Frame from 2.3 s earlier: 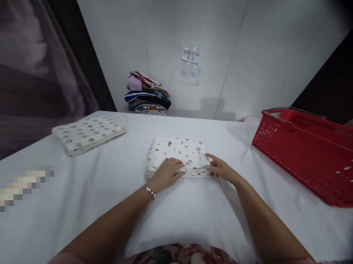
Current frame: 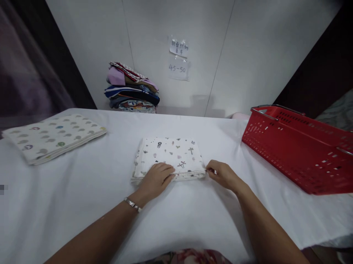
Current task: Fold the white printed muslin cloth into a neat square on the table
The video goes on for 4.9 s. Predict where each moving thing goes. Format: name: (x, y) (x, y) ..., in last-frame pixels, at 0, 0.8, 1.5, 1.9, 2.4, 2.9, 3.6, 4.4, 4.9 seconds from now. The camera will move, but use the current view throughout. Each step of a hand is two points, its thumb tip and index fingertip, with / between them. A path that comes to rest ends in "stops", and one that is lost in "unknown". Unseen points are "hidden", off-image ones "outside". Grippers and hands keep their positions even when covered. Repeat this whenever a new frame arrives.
right hand: (211, 172)/(207, 174) (207, 173)/(204, 173) (205, 174)/(203, 174) (198, 172)/(194, 172) (197, 171)/(196, 175) (194, 173)/(192, 172) (191, 174)/(189, 174) (192, 176)/(189, 174) (193, 172)/(189, 173)

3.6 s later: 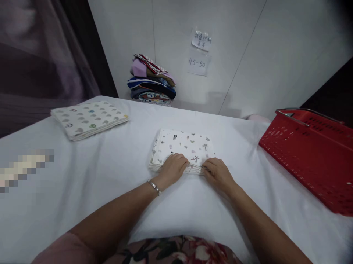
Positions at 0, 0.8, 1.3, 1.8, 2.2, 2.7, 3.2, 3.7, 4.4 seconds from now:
left hand: (188, 163)/(187, 166) (190, 166)/(189, 168) (190, 165)/(187, 168) (190, 168)/(190, 167) (190, 164)/(188, 166) (190, 167)/(189, 168) (190, 167)/(188, 168) (190, 166)/(188, 168) (191, 172)/(189, 168)

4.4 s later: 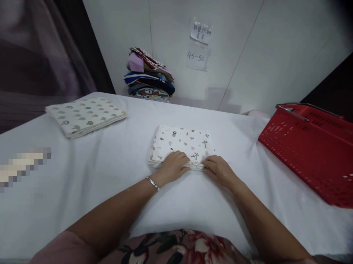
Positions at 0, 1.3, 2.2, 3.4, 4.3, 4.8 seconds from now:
left hand: (190, 168)/(189, 164) (190, 165)/(188, 164) (190, 168)/(188, 167) (162, 150)/(164, 146) (174, 139)/(171, 132) (170, 140)/(167, 133)
right hand: (204, 168)/(202, 165) (203, 168)/(201, 164) (206, 168)/(202, 167) (205, 170)/(200, 168) (194, 142)/(195, 133) (196, 143)/(199, 136)

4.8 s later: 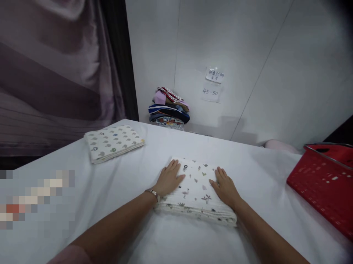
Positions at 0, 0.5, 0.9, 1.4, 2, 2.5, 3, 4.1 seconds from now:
white muslin cloth with flamingo and plant print: (196, 188) (194, 188) (194, 186) (195, 186) (201, 176) (198, 175) (198, 176) (200, 179)
left hand: (183, 175)/(181, 165) (185, 167)/(182, 158) (179, 163)/(173, 155) (178, 174)/(170, 166) (184, 171)/(179, 160) (230, 204)/(229, 197) (230, 204)/(230, 200) (187, 178)/(186, 169)
right hand: (212, 180)/(215, 171) (204, 172)/(209, 163) (212, 175)/(217, 165) (226, 197)/(231, 179) (238, 193)/(235, 196) (237, 204)/(234, 204) (238, 202)/(234, 202) (218, 196)/(214, 183)

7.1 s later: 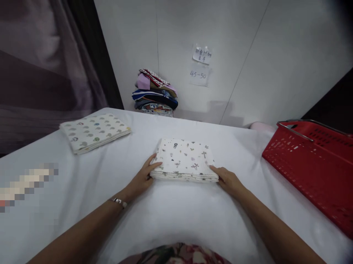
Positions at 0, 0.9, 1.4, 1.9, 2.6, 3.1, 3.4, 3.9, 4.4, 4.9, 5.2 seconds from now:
white muslin cloth with flamingo and plant print: (184, 159) (188, 183) (184, 187) stops
left hand: (153, 178)/(162, 163) (152, 143)/(152, 137) (165, 152)/(161, 156) (166, 156)/(161, 146) (158, 160)/(156, 154) (159, 157)/(158, 156) (160, 155)/(159, 154) (159, 153)/(158, 149) (167, 164)/(169, 155) (168, 164)/(168, 154) (164, 182)/(164, 167)
right hand: (219, 177)/(210, 166) (231, 155)/(225, 154) (210, 159)/(207, 166) (203, 163)/(206, 152) (195, 168)/(196, 157) (191, 164)/(190, 157) (191, 163)/(190, 157) (190, 164)/(190, 156) (176, 176)/(174, 163) (184, 178)/(184, 164) (193, 194)/(192, 175)

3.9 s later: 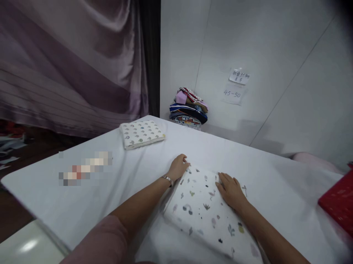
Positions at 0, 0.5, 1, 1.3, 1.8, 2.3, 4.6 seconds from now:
white muslin cloth with flamingo and plant print: (209, 208) (208, 208) (209, 207) (210, 207) (209, 206) (208, 203) (207, 200)
left hand: (188, 163)/(187, 159) (195, 177)/(197, 168) (196, 177)/(196, 167) (191, 195)/(191, 179) (185, 183)/(183, 174) (186, 176)/(182, 166) (179, 182)/(177, 172)
right hand: (218, 183)/(217, 174) (202, 193)/(201, 178) (211, 198)/(211, 181) (221, 221)/(220, 198) (242, 214)/(244, 198) (241, 213)/(244, 197) unknown

